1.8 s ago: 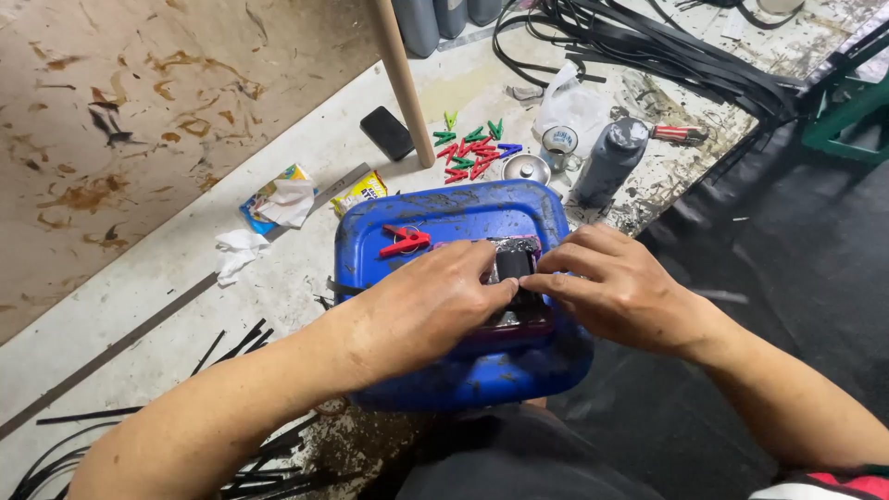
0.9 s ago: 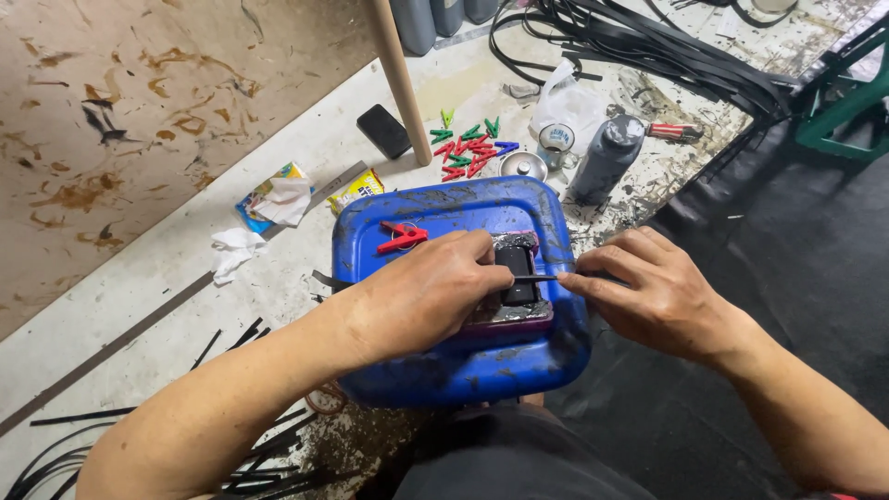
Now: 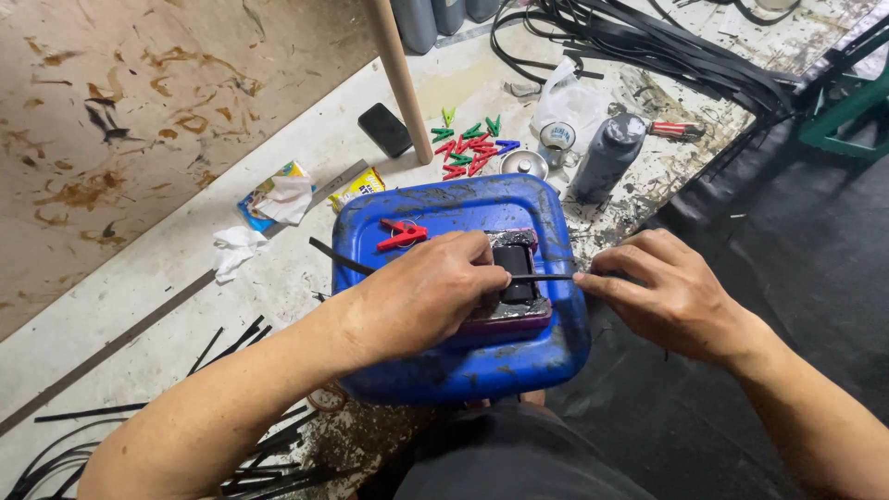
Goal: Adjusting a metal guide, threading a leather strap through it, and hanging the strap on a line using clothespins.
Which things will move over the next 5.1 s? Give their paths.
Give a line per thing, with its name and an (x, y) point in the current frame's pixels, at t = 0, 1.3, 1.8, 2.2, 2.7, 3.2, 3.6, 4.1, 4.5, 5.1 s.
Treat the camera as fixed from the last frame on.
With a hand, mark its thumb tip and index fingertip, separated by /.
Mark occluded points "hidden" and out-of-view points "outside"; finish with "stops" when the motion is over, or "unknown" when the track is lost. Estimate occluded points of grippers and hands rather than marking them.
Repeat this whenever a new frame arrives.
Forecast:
black leather strap: (545, 278) (520, 278) (530, 278) (526, 278) (534, 279) (519, 280) (534, 278) (517, 279) (533, 280) (524, 280)
left hand: (480, 283)/(484, 300) (480, 292)/(487, 300) (485, 293)/(482, 300) (488, 295)/(488, 302) (482, 285)/(483, 304) (485, 294)/(504, 292) (483, 295)/(492, 293) (488, 293)/(503, 290) (486, 294)/(483, 296) (486, 294)/(498, 293)
right hand: (596, 277)/(581, 282) (552, 282)/(534, 276) (581, 276)/(556, 277) (557, 281)/(544, 277) (579, 273)/(561, 282) (551, 280)/(523, 280) (590, 269)/(556, 274) (553, 281)/(522, 279) (589, 278)/(557, 276) (565, 291)/(534, 281)

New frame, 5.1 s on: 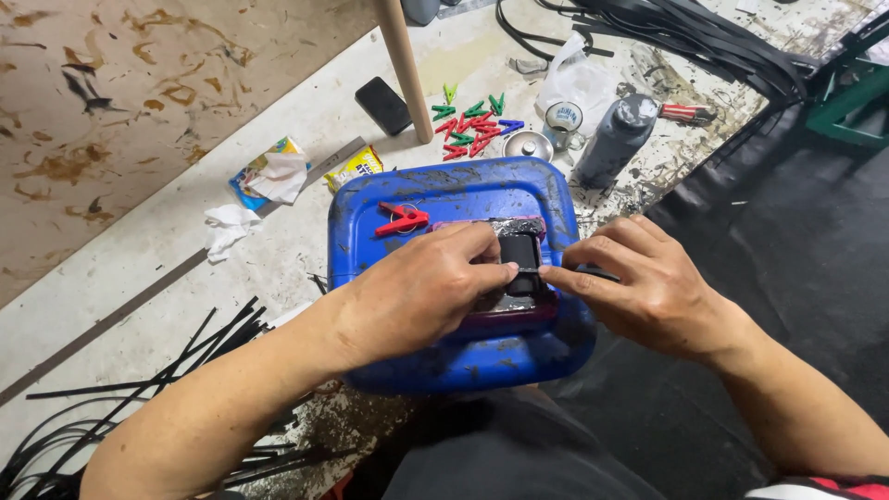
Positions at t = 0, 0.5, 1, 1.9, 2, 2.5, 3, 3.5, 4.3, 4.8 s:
black leather strap: (532, 269) (544, 268) (594, 270) (589, 263) (590, 263) (606, 266) (660, 288) (701, 420) outside outside
left hand: (491, 284)/(504, 283) (495, 276)/(498, 284) (492, 279)/(499, 289) (541, 254)/(546, 251) (540, 253)/(547, 251) (538, 285)/(561, 251) (608, 282)/(628, 262) (668, 434)/(671, 456) outside outside
right hand: (574, 283)/(542, 271) (572, 274)/(558, 267) (583, 278)/(552, 270) (633, 268)/(598, 263) (634, 269)/(602, 265) (651, 269)/(616, 264) (705, 284)/(672, 285) (734, 413)/(712, 423) outside outside

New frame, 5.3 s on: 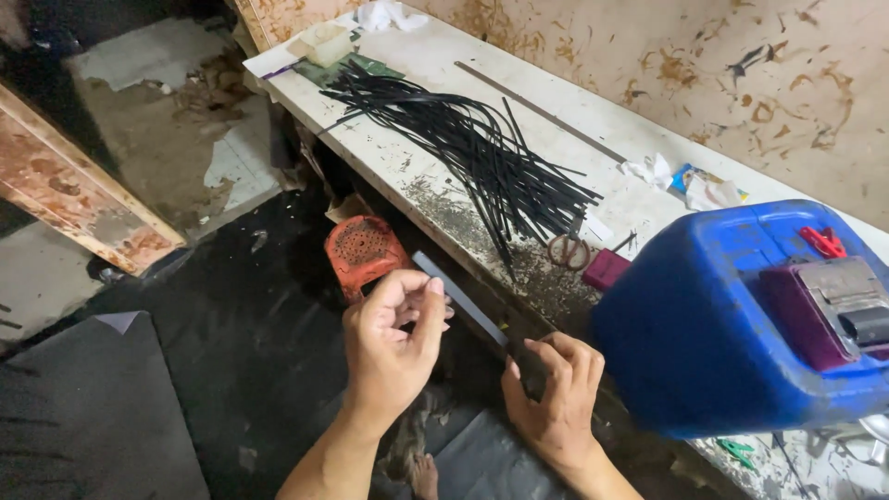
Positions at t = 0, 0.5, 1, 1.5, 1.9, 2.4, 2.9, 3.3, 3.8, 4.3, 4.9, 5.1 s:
black leather strap: (497, 336) (425, 278) (374, 250) (386, 241) (360, 206) (297, 129) (279, 65) outside outside outside outside outside
left hand: (439, 286)/(438, 303) (274, 214)/(275, 228) (209, 217)/(209, 231) (221, 223)/(223, 239) (201, 185)/(204, 199) (154, 125)/(157, 136) (154, 82)/(154, 92) (161, 21)/(169, 41) (192, 6)/(191, 11) outside outside outside
right hand: (514, 358)/(533, 344) (461, 301)/(473, 299) (413, 271)/(426, 274) (421, 260)/(431, 262) (394, 229)/(404, 230) (325, 155)/(335, 159) (298, 85)/(306, 87) outside outside outside outside outside

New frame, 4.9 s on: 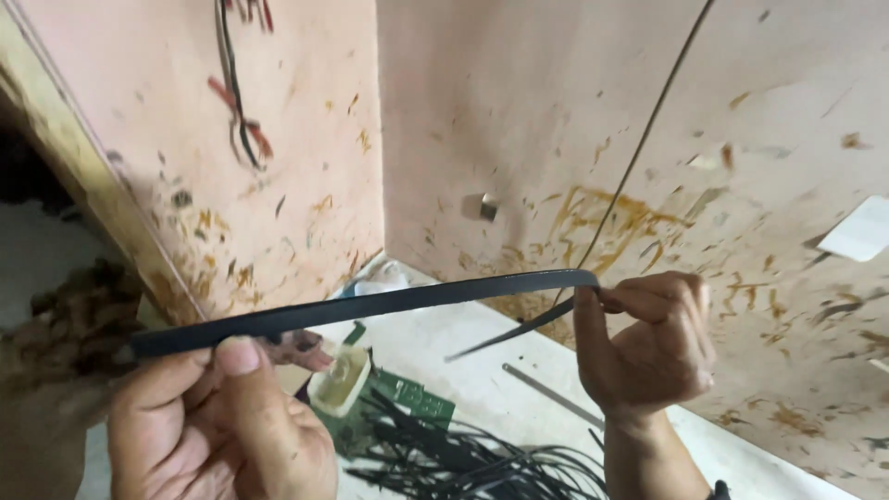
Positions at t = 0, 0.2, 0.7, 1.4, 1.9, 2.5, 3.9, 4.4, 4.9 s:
black leather strap: (556, 279) (613, 129) (567, 16) outside outside outside outside outside outside
left hand: (247, 339)/(222, 346) (180, 37)/(167, 58) outside outside outside outside outside outside outside
right hand: (588, 277)/(609, 300) (610, 190)/(631, 220) (556, 131)/(573, 143) outside outside outside outside outside outside

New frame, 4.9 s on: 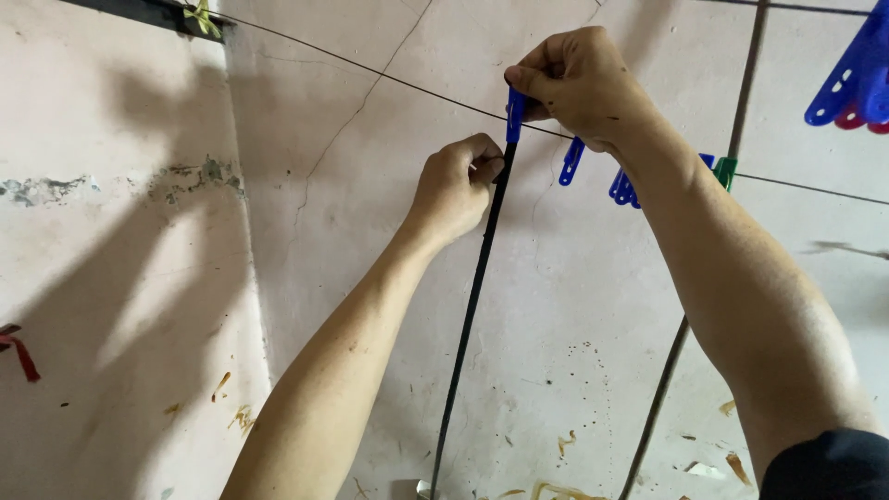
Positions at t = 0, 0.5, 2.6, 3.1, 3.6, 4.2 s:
black leather strap: (467, 319) (465, 320) hidden (279, 195) (244, 202) (144, 221)
blue clothespin: (514, 112) (513, 114) hidden (271, 34) hidden hidden
left hand: (498, 164)/(500, 176) (495, 165)/(500, 178) (32, 324)/outside (29, 326)/outside (38, 324)/outside (56, 383)/(69, 342)

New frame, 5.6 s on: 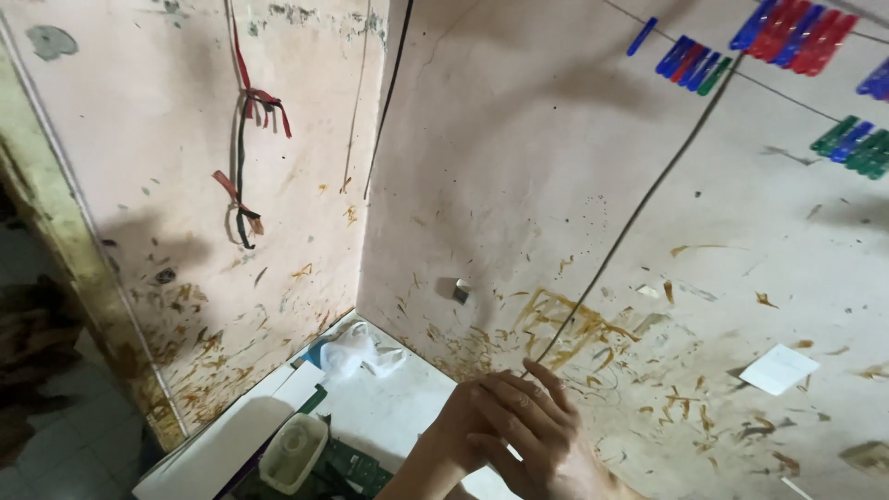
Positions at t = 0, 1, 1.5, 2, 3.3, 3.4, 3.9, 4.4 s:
right hand: (467, 429)/(472, 395) outside outside outside outside outside outside outside

